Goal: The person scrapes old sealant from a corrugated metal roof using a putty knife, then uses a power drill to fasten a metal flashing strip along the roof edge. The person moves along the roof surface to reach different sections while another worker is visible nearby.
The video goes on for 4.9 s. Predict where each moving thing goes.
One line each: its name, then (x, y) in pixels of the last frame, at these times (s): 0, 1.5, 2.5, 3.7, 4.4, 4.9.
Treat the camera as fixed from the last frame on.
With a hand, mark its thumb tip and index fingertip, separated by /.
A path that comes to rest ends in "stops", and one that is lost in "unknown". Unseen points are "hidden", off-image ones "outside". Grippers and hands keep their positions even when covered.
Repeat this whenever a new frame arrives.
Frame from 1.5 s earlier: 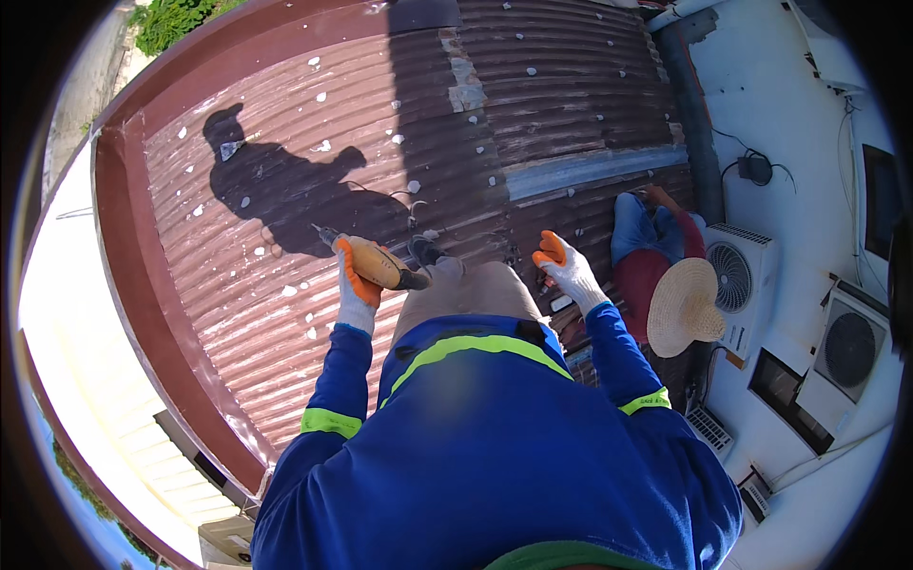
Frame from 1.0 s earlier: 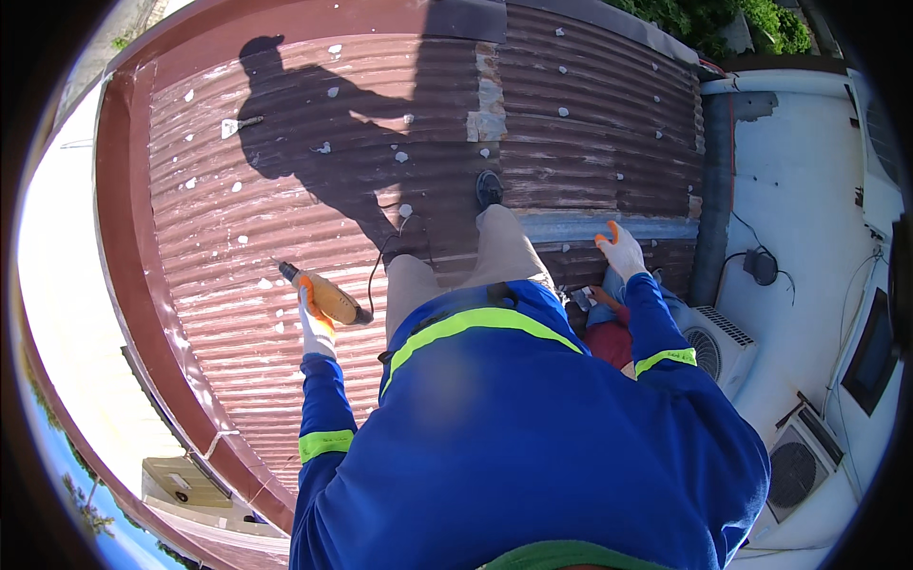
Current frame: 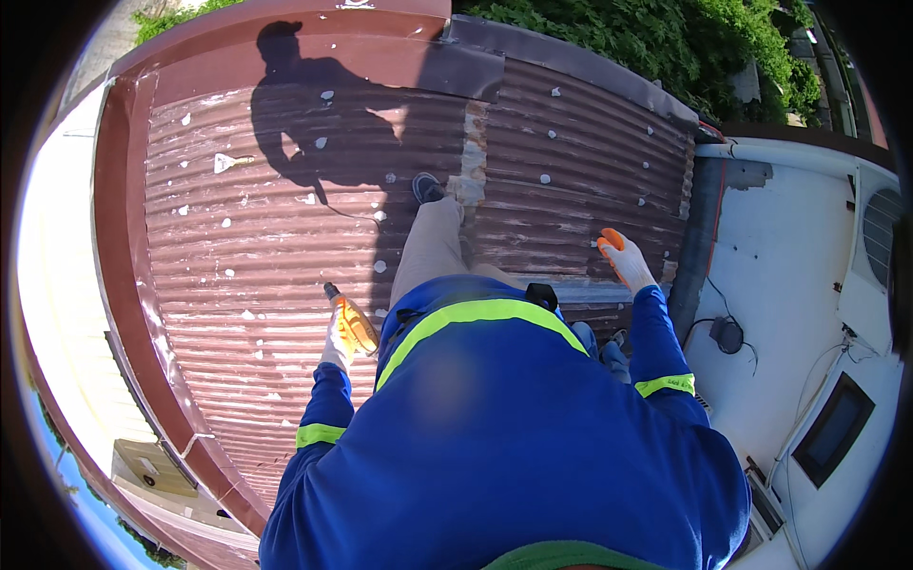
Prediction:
yellow corded power drill: (354, 323) (547, 301) (520, 303) (446, 193) hidden (472, 87)
left hand: (319, 322)/(334, 320) (514, 307)/(525, 296) (496, 322)/(495, 303) (501, 261)/(482, 250) (525, 307)/(523, 307) (549, 287)/(533, 299)
right hand: (602, 246)/(607, 233) (523, 55)/(514, 57) (489, 228)/(459, 234) (479, 160)/(466, 174) unknown

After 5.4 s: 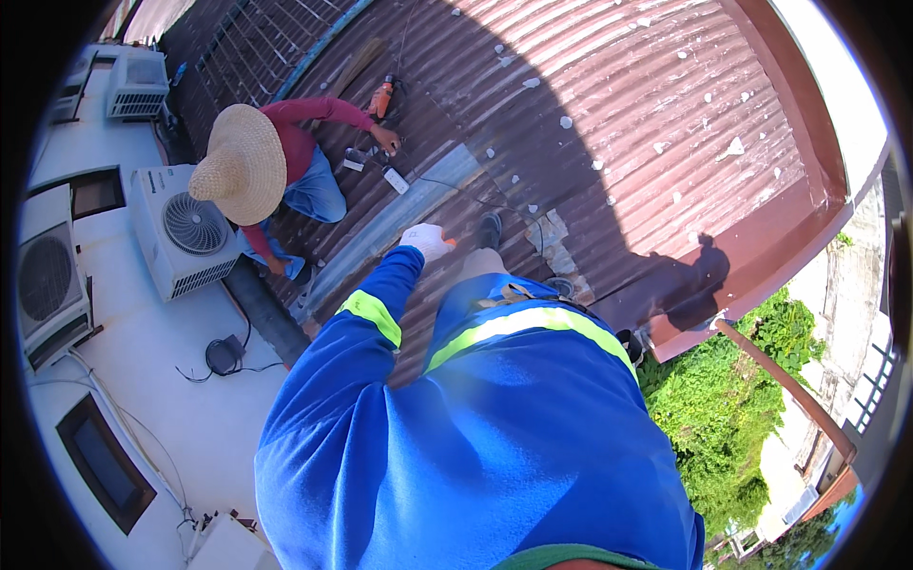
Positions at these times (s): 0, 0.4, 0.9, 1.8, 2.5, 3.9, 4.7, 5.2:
yellow corded power drill: (632, 342) (626, 315) hidden hidden hidden (571, 238) (609, 232) (669, 235)
left hand: (452, 247)/(437, 242) (443, 230)/(441, 236) (433, 232)/(431, 238) (431, 227)/(431, 238) (430, 225)/(428, 240) (554, 192)/(585, 218) (606, 188)/(627, 221) (630, 257)/(637, 246)
right hand: (624, 340)/(627, 339) (620, 336)/(627, 334) (619, 327)/(627, 324) (615, 327)/(625, 323) (610, 328)/(621, 322) (574, 281)/(604, 234) (589, 267)/(632, 236) (663, 267)/(656, 252)

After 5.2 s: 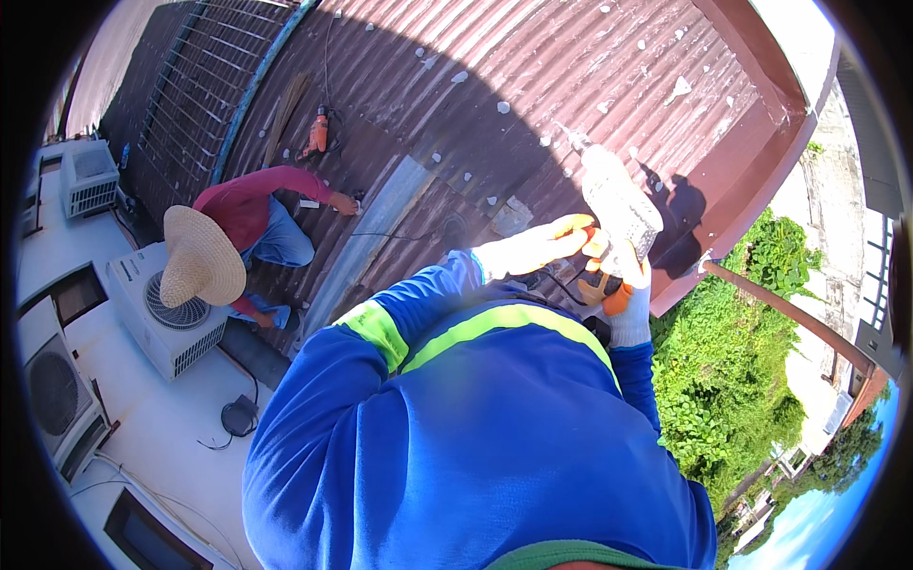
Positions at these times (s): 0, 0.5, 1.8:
yellow corded power drill: (621, 207) (719, 237) (802, 383)
left hand: (583, 241)/(591, 225) (486, 264)/(483, 255) outside
right hand: (621, 242)/(611, 227) (727, 290)/(697, 248) (781, 420)/(791, 379)

